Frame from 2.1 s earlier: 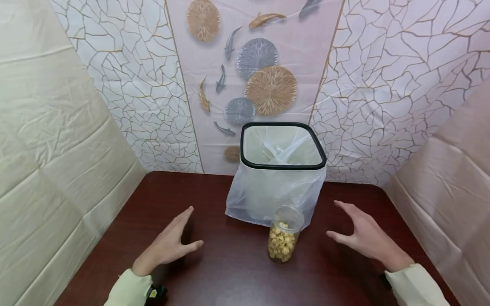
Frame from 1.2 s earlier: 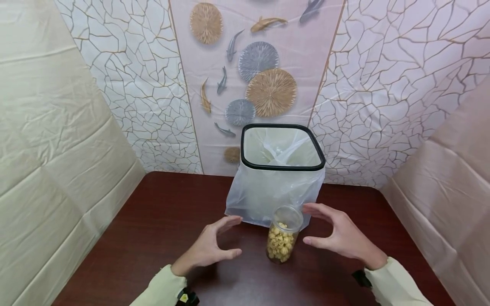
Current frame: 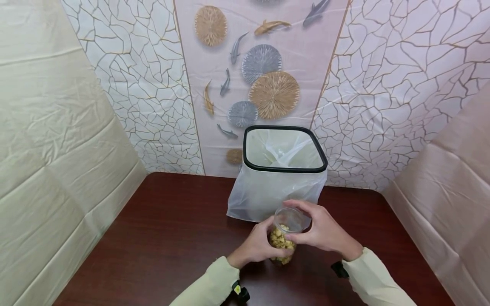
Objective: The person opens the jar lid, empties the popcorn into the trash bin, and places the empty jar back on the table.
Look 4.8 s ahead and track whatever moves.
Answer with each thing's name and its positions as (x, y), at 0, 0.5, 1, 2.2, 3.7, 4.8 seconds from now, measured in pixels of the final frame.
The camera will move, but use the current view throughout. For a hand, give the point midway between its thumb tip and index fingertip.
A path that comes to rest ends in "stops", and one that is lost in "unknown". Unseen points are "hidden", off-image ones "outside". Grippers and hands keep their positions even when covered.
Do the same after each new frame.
clear plastic jar: (285, 238) (279, 234) (262, 230) (251, 231) (249, 237) (251, 236)
clear round jar lid: (291, 219) (293, 220) (284, 222) (276, 224) (272, 231) (273, 229)
yellow popcorn: (280, 241) (272, 238) (253, 234) (245, 234) (243, 241) (245, 240)
left hand: (294, 235) (290, 235) (272, 231) (257, 227) (258, 237) (259, 237)
right hand: (289, 219) (289, 221) (281, 223) (272, 225) (271, 230) (274, 225)

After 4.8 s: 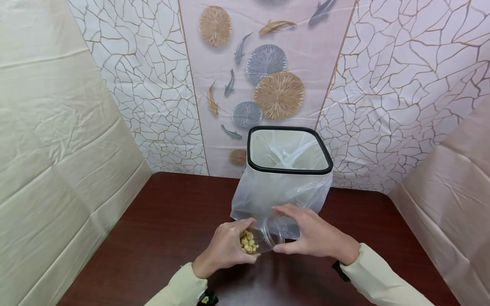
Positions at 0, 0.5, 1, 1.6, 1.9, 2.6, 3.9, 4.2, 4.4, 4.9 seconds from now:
clear plastic jar: (254, 238) (254, 238) (242, 237) (217, 232) (216, 233) (210, 223) (219, 142) (220, 138) (223, 136) (229, 133)
clear round jar lid: (276, 231) (277, 231) (291, 228) (316, 239) (316, 255) (317, 258) stops
yellow popcorn: (248, 241) (248, 242) (236, 240) (213, 236) (211, 237) (205, 228) (217, 146) (224, 144) (230, 143) (244, 141)
left hand: (262, 238) (262, 238) (251, 236) (228, 232) (226, 233) (220, 224) (230, 143) (234, 141) (237, 141) (245, 135)
right hand: (278, 227) (275, 229) (288, 225) (314, 237) (316, 252) (317, 252) (316, 152) stops

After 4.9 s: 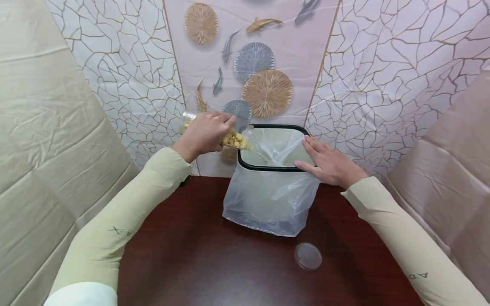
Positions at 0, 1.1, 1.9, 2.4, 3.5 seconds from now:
clear plastic jar: (218, 132) (231, 122) (230, 115) (229, 132) (202, 194)
yellow popcorn: (234, 140) (249, 142) (265, 164) stops
left hand: (234, 134) (248, 119) (261, 122) (239, 129) (214, 185)

